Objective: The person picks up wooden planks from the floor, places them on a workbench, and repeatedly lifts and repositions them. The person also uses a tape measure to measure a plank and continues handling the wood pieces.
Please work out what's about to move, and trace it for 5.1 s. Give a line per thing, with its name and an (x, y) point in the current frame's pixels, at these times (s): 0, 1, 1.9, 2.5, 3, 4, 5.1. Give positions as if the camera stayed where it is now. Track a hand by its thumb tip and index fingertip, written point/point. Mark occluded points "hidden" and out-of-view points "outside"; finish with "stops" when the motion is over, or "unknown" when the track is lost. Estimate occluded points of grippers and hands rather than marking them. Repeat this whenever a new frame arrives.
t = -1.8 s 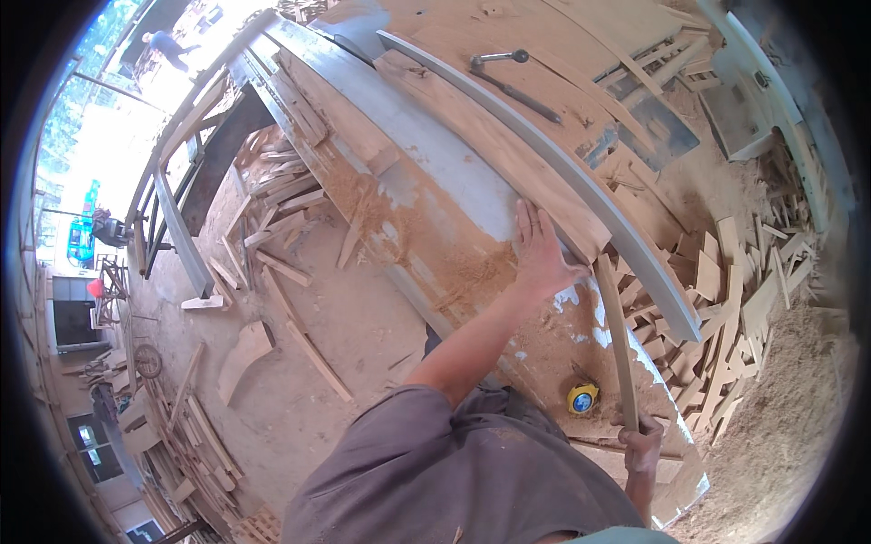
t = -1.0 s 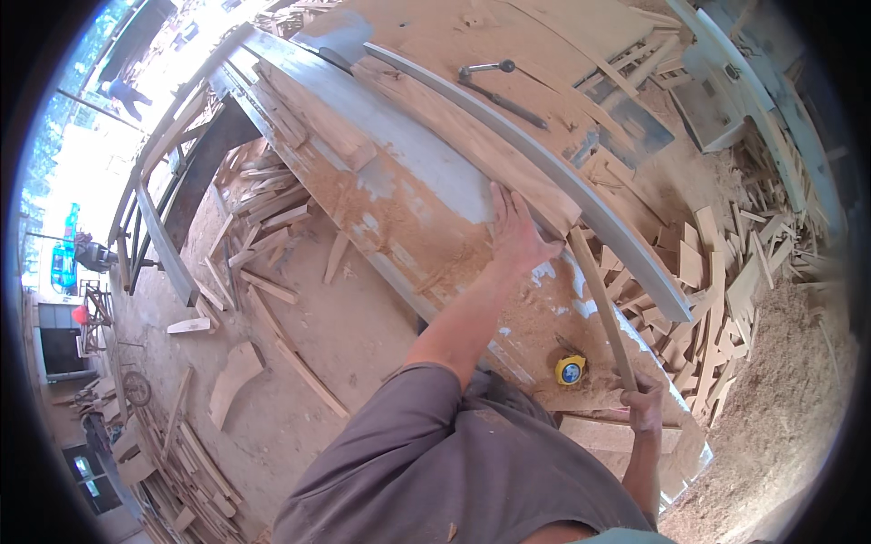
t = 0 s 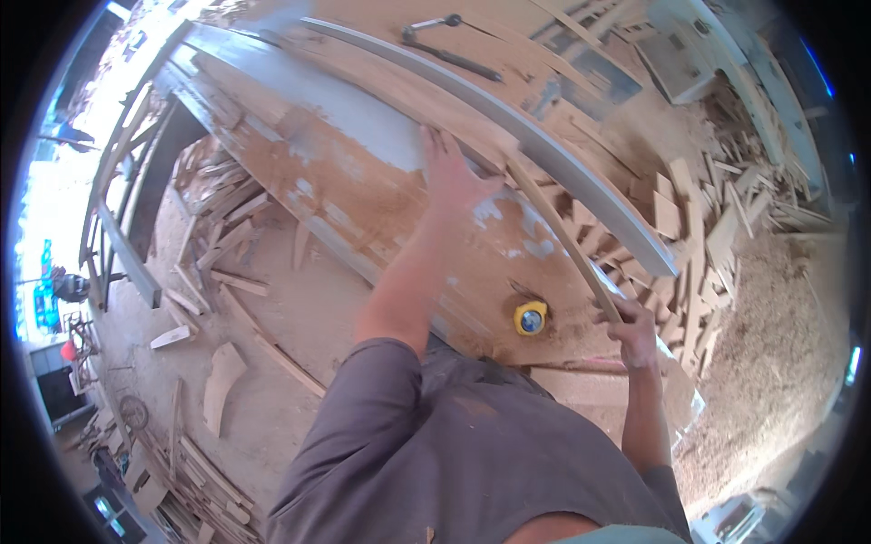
long wooden plank with dark knot: (415, 92) (408, 79) (424, 97) (402, 95) (406, 98) (346, 74) (289, 5)
thin wooden push stick: (565, 234) (551, 230) (581, 257) (560, 242) (547, 238) (455, 176) (318, 182)
long metal sliding saw table: (374, 184) (374, 184) (401, 186) (401, 194) (399, 191) (397, 180) (389, 135)
left hand: (499, 178)/(441, 130) (485, 160)/(427, 114) (382, 230)/(336, 231) (379, 238)/(336, 242) (376, 237)/(332, 240) (373, 236)/(332, 240) (322, 424)/(298, 421)
right hand: (613, 337)/(600, 296) (604, 311)/(591, 271) (601, 295)/(590, 257) (593, 276)/(578, 236) (579, 260)/(563, 221) (517, 191)/(497, 152) (398, 212)/(397, 176)

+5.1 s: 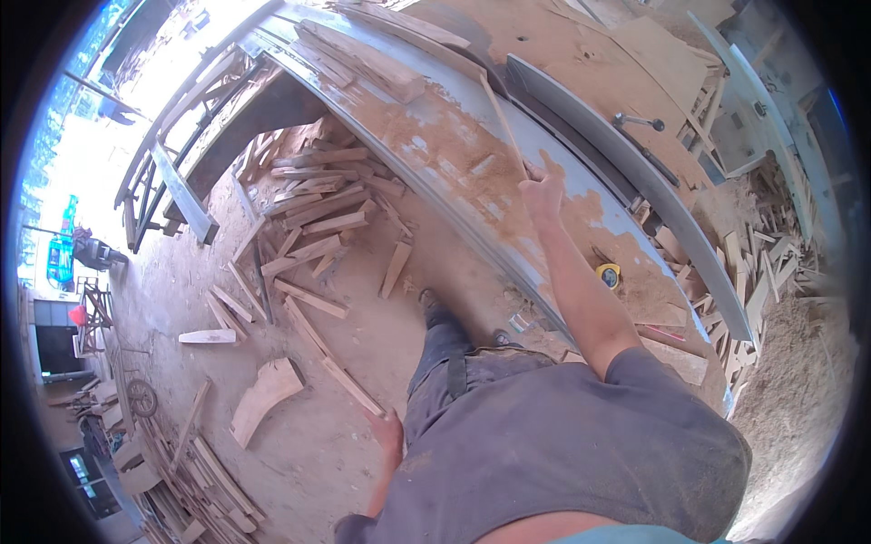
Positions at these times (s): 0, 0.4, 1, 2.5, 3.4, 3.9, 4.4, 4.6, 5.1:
long wooden plank with dark knot: (408, 23) (408, 23) (408, 23) (422, 54) outside outside (498, 184) (492, 191) (477, 190)
thin wooden push stick: (505, 125) (441, 115) (400, 78) (430, 113) (442, 124) (452, 117) stops
yellow tape measure: (608, 276) (608, 276) (608, 276) (608, 276) (608, 276) (605, 265) (593, 269) (592, 279) (512, 286)
left hand: (391, 408)/(361, 405) (356, 373)/(345, 366) (320, 295)/(312, 290) (375, 10)/(348, 23) outside outside (519, 202)/(546, 207) (534, 214)/(560, 219) (503, 199)/(517, 193)
right hand: (525, 185)/(525, 160) (468, 162)/(469, 140) (391, 128)/(405, 106) (478, 163)/(499, 159) (481, 178)/(498, 171) (575, 256)/(601, 244) (589, 275)/(602, 258) (583, 282)/(602, 265) (514, 268)/(524, 261)

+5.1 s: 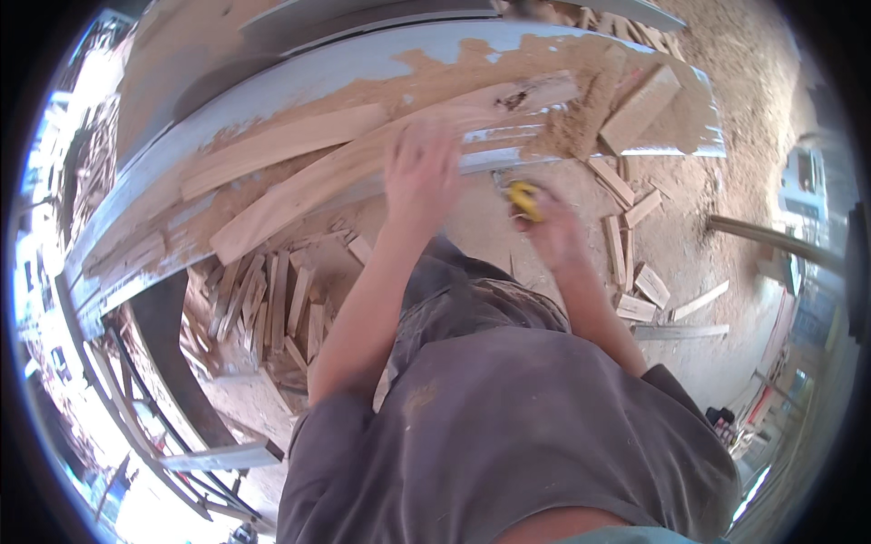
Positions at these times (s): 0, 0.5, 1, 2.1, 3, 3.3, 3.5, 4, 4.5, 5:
long wooden plank with dark knot: (370, 155) (386, 149) (386, 149) (386, 149) (386, 149) (377, 149) (378, 152) (381, 178) (363, 130) (326, 128)
thin wooden push stick: (282, 143) (282, 143) (282, 143) (282, 143) (282, 143) (282, 143) (282, 143) (282, 143) (282, 143) (256, 152)
yellow tape measure: (524, 201) (402, 233) (543, 97) (483, 107) (514, 94) (519, 105) (570, 131) (637, 81) (629, 82) (629, 82)
left hand: (450, 152)/(455, 132) (367, 238)/(352, 207) (221, 257)/(197, 248) (221, 243)/(221, 239) (301, 169)/(278, 161) (290, 173)/(268, 164) (333, 185)/(300, 155) (384, 231)/(346, 206) (410, 214)/(373, 196) (371, 284)/(326, 268)
right hand: (533, 198)/(522, 177) (391, 252)/(382, 222) (543, 109)/(526, 90) (487, 108)/(481, 101) (499, 100)/(500, 95) (506, 117)/(502, 111) (559, 136)/(550, 120) (593, 90)/(598, 71) (391, 181)/(378, 158) (289, 153)/(299, 142)

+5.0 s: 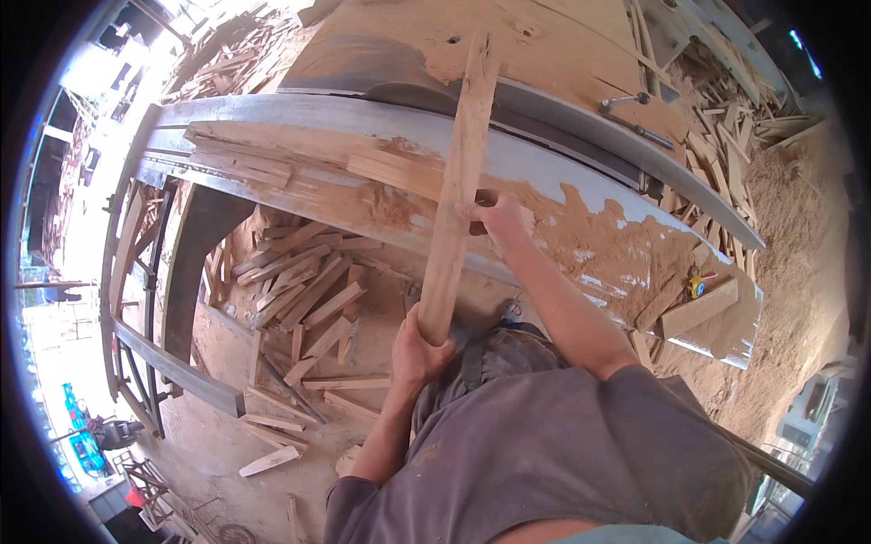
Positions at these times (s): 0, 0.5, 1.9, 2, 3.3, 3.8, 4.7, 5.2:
long wooden plank with dark knot: (459, 190) (445, 199) (468, 167) (468, 168) (440, 191) (436, 203) (427, 226) (443, 231)
thin wooden push stick: (429, 184) (415, 175) (526, 204) (524, 202) (486, 186) (464, 179) (552, 55) outside
short knotty wood offcut: hidden hidden hidden hidden (447, 52) (447, 58) (443, 66) (375, 65)
left hand: (449, 339)/(418, 306) (407, 328)/(417, 300) (424, 315)/(398, 275) (424, 315)/(399, 276) (391, 315)/(411, 292) (389, 313)/(414, 300) (400, 339)/(387, 311) (408, 350)/(395, 320)
right hand: (457, 207)/(462, 201) (459, 195)/(470, 180) (563, 279)/(551, 229) (564, 276)/(550, 227) (548, 257)/(521, 206) (526, 242)/(497, 191) (615, 75)/(583, 55) outside

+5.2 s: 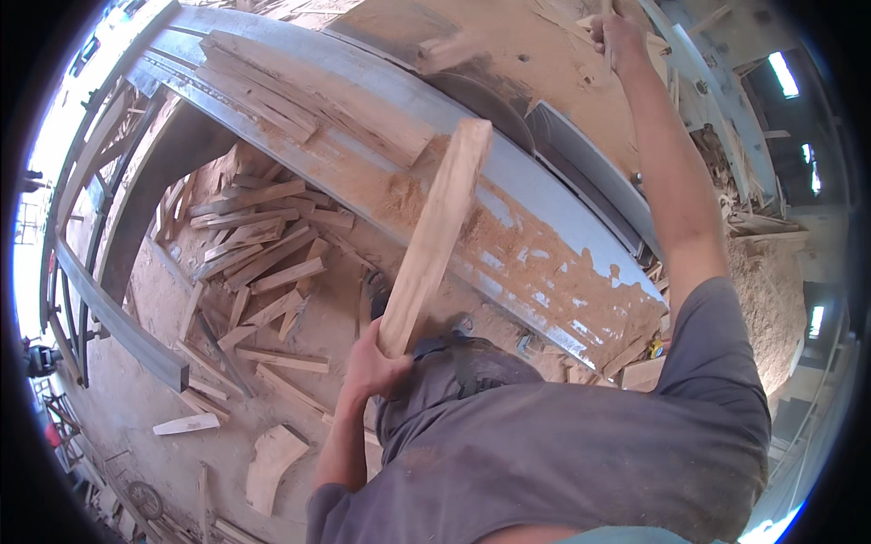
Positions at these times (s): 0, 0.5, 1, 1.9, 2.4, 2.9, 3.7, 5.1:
long wooden plank with dark knot: (435, 234) (421, 259) (426, 331) (372, 518) outside outside hidden hidden
thin wooden push stick: (607, 34) (534, 244) (556, 284) stops
thick pale wooden plank: (327, 94) (327, 94) (327, 94) (327, 94) (327, 94) (327, 94) (327, 94) (320, 141)
left hand: (410, 359)/(394, 323) (419, 391)/(406, 355) (417, 412)/(388, 412) (394, 525)/(384, 503) outside outside (357, 414)/(337, 406) (389, 193)/(343, 185)
right hand: (592, 25)/(591, 22) (581, 299)/(578, 264) (442, 399)/(432, 358) (416, 461)/(408, 443) (405, 449)/(397, 435) (425, 441)/(413, 428) (590, 327)/(607, 307) (602, 338)/(615, 318)

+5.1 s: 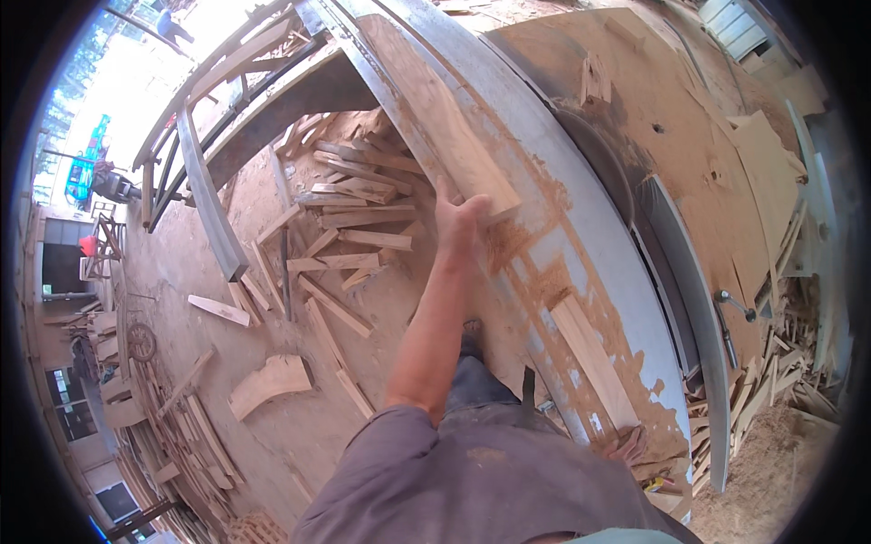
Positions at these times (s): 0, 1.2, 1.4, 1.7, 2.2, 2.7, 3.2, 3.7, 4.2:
thick pale wooden plank: (442, 122) (559, 412) (617, 466) (621, 536) outside (622, 496) (666, 426) (691, 413) (703, 397)
long metal sliding saw table: (551, 245) (593, 308) (610, 332) stops
left hand: (485, 198)/(450, 173) (543, 436)/(571, 377) (604, 485)/(623, 427) (592, 542)/(626, 498) outside/(603, 541) (614, 488)/(621, 464) (651, 439)/(640, 409) (679, 398)/(656, 370) (684, 382)/(670, 353)
right hand: (617, 439)/(640, 427) (640, 493)/(658, 483) (644, 492)/(661, 479) (638, 513)/(671, 503) outside (618, 495)/(642, 469) (674, 465)/(688, 448) (679, 458)/(691, 449) (691, 444)/(696, 441)

